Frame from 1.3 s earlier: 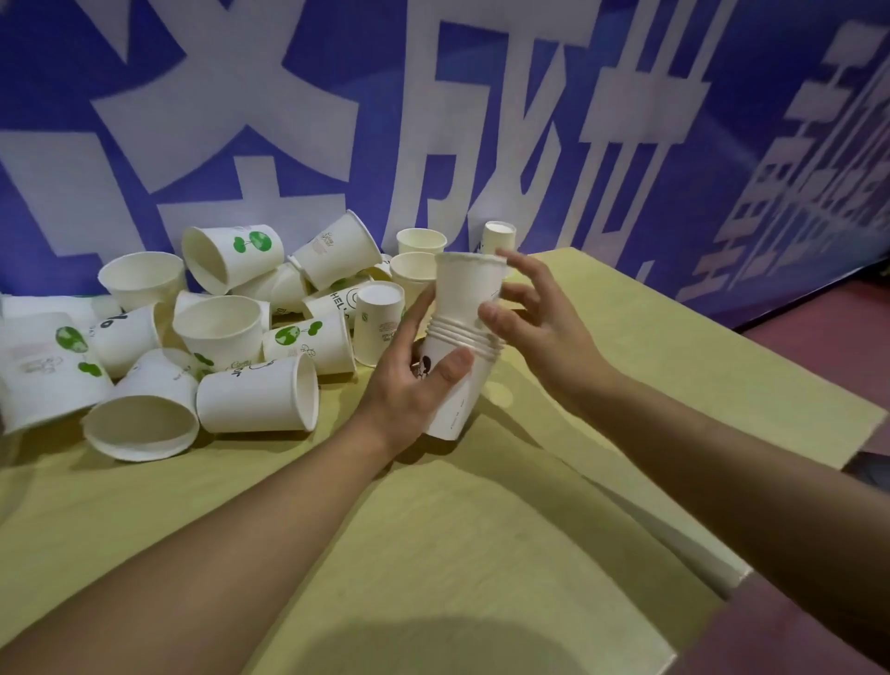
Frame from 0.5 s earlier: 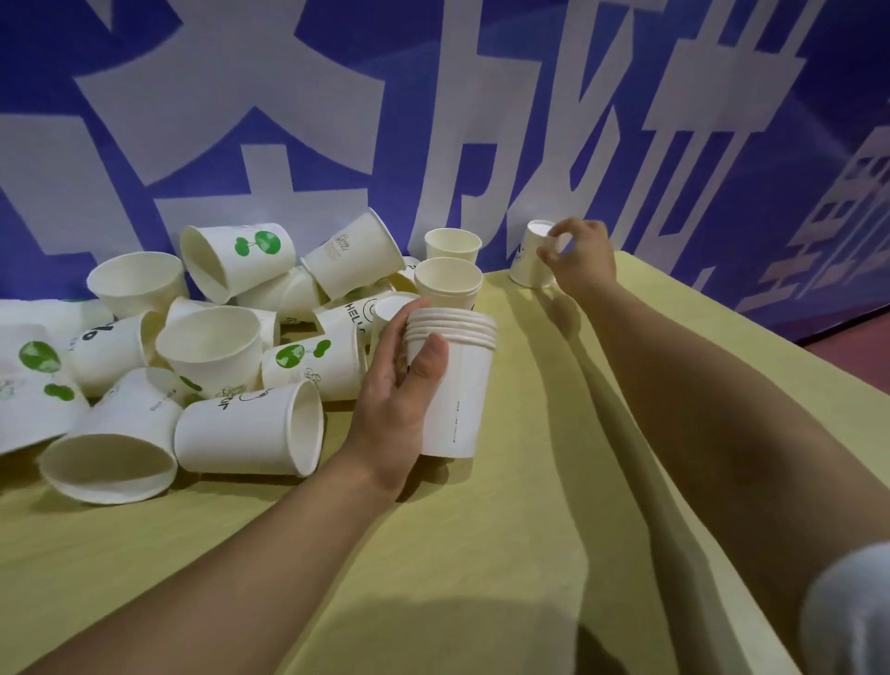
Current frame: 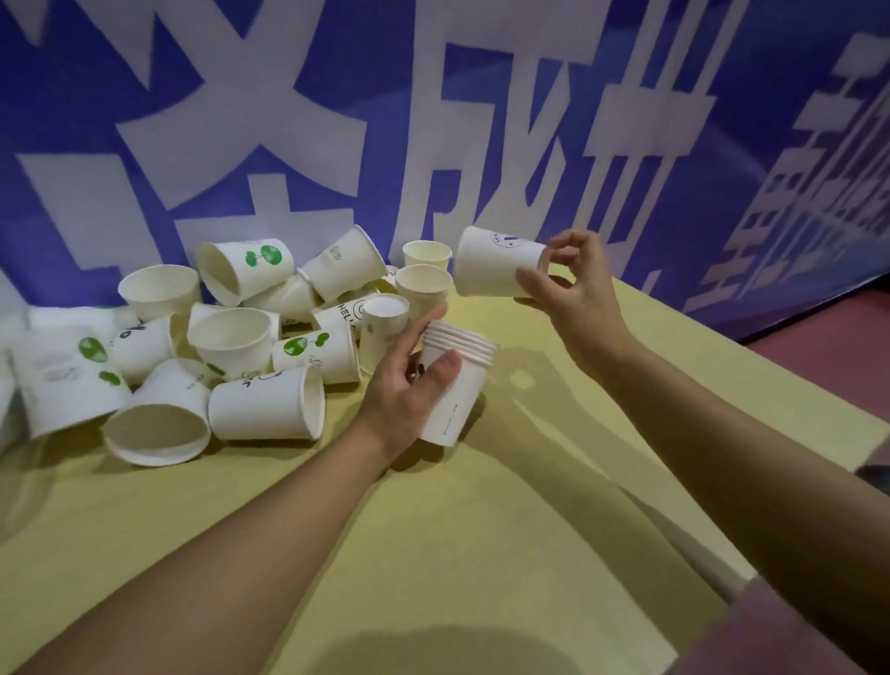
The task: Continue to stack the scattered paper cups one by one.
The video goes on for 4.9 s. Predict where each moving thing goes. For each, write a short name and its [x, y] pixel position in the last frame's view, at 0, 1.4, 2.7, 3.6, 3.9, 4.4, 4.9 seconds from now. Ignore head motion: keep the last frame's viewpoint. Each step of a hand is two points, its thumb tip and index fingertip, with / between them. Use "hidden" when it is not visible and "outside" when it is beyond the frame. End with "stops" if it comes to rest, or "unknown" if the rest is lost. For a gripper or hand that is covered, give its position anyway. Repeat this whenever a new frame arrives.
stack of white paper cups with black figure: [451, 383] [277, 466] [248, 465] [275, 510] stops
paper cup with green print: [316, 353] [316, 353] [316, 353] [396, 326] [334, 363] [302, 381] [276, 389]
left hand: [459, 352]/[448, 304] [278, 437]/[269, 379] [244, 430]/[226, 363] [281, 488]/[282, 394] [287, 500]/[269, 378] [293, 487]/[239, 364] [297, 491]/[221, 361]
right hand: [517, 272]/[544, 246] [386, 342]/[390, 332] [339, 338]/[317, 332] [375, 336]/[420, 256] [326, 370]/[391, 303] [321, 373]/[361, 358] [299, 353]/[334, 347]

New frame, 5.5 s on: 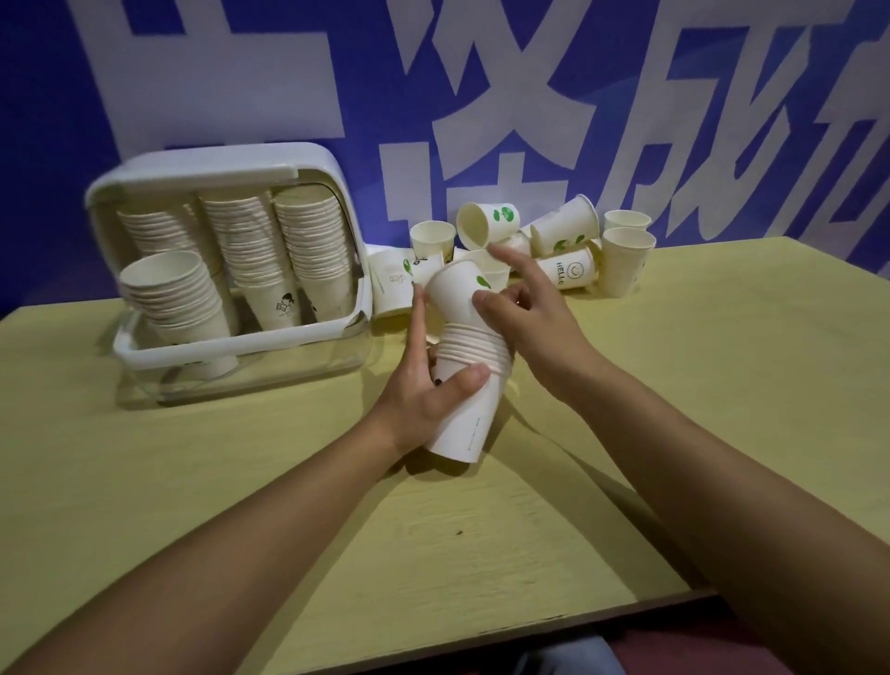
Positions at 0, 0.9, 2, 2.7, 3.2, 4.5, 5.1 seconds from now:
stack of white paper cups with black figure: [466, 395] [407, 382] [438, 416] [421, 401] [399, 382] [422, 393] [366, 357]
paper cup with Bear print: [494, 316] [498, 319] [447, 276] [444, 289] hidden hidden hidden
paper cup with green print: [487, 269] [487, 269] [487, 269] [487, 269] [487, 269] [469, 272] hidden
left hand: [491, 365]/[416, 277] [427, 364]/[397, 317] [459, 401]/[435, 306] [437, 389]/[418, 314] [424, 366]/[377, 288] [455, 396]/[411, 282] [395, 345]/[335, 282]
right hand: [473, 293]/[486, 247] [488, 322]/[484, 299] [466, 297]/[485, 290] [447, 311]/[482, 243] [445, 323]/[431, 305] [471, 263]/[510, 225] [439, 332]/[438, 282]

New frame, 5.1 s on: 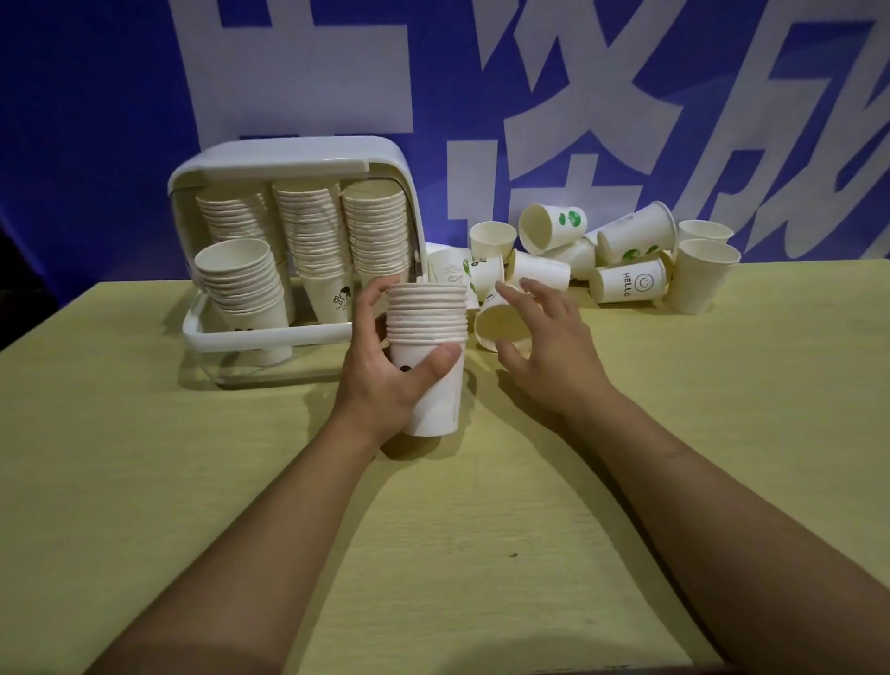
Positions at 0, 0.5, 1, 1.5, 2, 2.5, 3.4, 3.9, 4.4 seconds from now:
stack of white paper cups with black figure: [427, 359] [433, 365] [427, 360] [445, 371] [478, 416] [489, 428] [465, 388] [384, 338] [405, 355]
paper cup with round blue emblem: [503, 317] [515, 310] [514, 315] [534, 352] [536, 314] [573, 276] [491, 289] hidden hidden
paper cup with green print: [449, 273] [449, 273] [449, 273] [449, 273] [449, 273] [449, 273] [449, 273] [449, 273] [454, 294]
left hand: [459, 349]/[401, 280] [464, 356]/[411, 284] [459, 348]/[404, 277] [473, 363]/[428, 279] [493, 408]/[489, 322] [504, 426]/[506, 331] [499, 394]/[455, 278] [414, 322]/[353, 254] [440, 346]/[391, 260]
right hand: [497, 338]/[500, 286] [513, 317]/[537, 321] [515, 278]/[526, 259] [529, 334]/[555, 298] [531, 308]/[526, 272] [549, 301]/[597, 223] [515, 314]/[507, 278] [493, 318]/[510, 272] [496, 300]/[514, 306]

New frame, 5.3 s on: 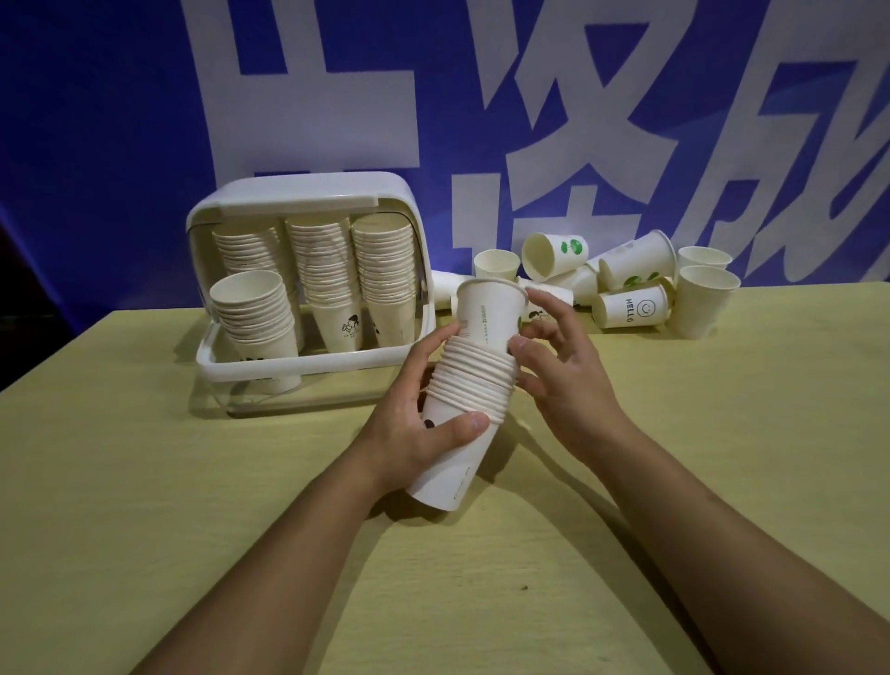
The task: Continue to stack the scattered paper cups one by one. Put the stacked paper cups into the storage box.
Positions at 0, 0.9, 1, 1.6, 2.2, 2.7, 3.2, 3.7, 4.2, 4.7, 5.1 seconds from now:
stack of white paper cups with black figure: [462, 423] [431, 339] [405, 301] [326, 322] [328, 324] [341, 334] stops
nested paper cups with percent sign: [702, 301] [702, 301] [702, 301] [702, 301] [702, 301] [702, 301] [702, 301] [702, 301] [704, 300] [648, 338] [633, 340]
left hand: [490, 423]/[460, 318] [346, 311]/[335, 280] [288, 311]/[268, 279] [289, 319]/[226, 270] [289, 331]/[227, 268] [276, 259]/[228, 224] [660, 353]/[679, 349] [664, 367]/[672, 361] [664, 365]/[671, 357] [673, 335]/[632, 282] [661, 329]/[616, 283]
right hand: [509, 339]/[517, 295] [413, 351]/[452, 249] [386, 318]/[430, 214] [309, 334]/[325, 275] [311, 327]/[332, 258] [360, 302]/[372, 244] [670, 320]/[660, 319] [723, 299]/[723, 311] [696, 297]/[736, 268] [673, 328]/[677, 299] [704, 285]/[720, 266]

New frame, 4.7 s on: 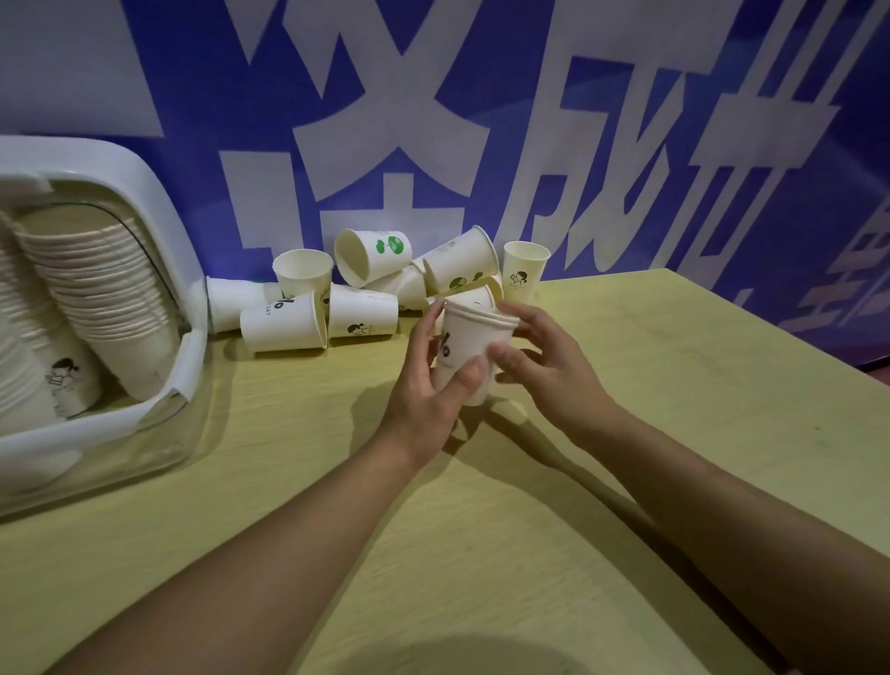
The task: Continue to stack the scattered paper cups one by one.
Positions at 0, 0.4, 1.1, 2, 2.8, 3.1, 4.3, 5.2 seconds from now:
nested paper cups with percent sign: [470, 352] [453, 358] [454, 359] [445, 366] [424, 353] [436, 356] [467, 396] [551, 336]
paper cup with small black figure: [523, 270] [523, 270] [541, 258] hidden hidden hidden hidden hidden
paper cup with green print: [459, 260] [459, 260] [459, 260] [459, 260] [457, 266] [464, 227] [489, 313] hidden
paper cup with panda print: hidden hidden hidden hidden hidden [493, 293] [493, 293] [614, 271]
left hand: [489, 354]/[445, 292] [474, 349]/[429, 293] [469, 350]/[431, 297] [469, 355]/[424, 295] [413, 315]/[400, 293] [430, 319]/[415, 287] [488, 373]/[450, 302] [576, 313]/[548, 274]
right hand: [492, 341]/[496, 306] [526, 284]/[539, 263] [526, 248]/[569, 221] [486, 335]/[481, 301] [473, 289]/[448, 238] [464, 261]/[469, 201] [510, 321]/[519, 285] [610, 281]/[612, 252]

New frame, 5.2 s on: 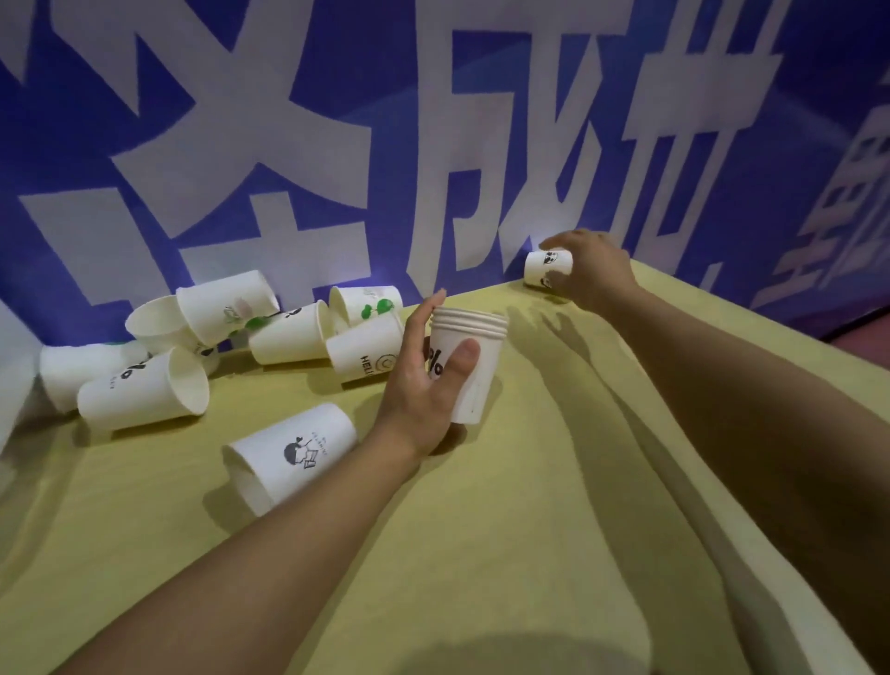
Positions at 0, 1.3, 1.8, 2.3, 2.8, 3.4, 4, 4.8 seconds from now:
nested paper cups with percent sign: [462, 366] [340, 538] outside outside outside outside outside outside
paper cup with panda print: [551, 270] [397, 306] [58, 437] hidden hidden hidden hidden hidden
paper cup with cartoon girl: [289, 457] [289, 457] [289, 457] [289, 457] [256, 442] [82, 463] hidden hidden
paper cup with HELLO smiley: [367, 349] [367, 349] [367, 349] [367, 349] [367, 349] [367, 349] [367, 349] [179, 401]
left hand: [477, 339]/[447, 291] [339, 514]/[321, 381] outside outside outside outside outside outside
right hand: [546, 282]/[545, 248] [384, 336]/[411, 273] [33, 466]/[69, 346] [223, 432]/[158, 367] [209, 488]/[201, 406] outside/[84, 374] [261, 411]/[239, 363] [182, 409]/[221, 295]

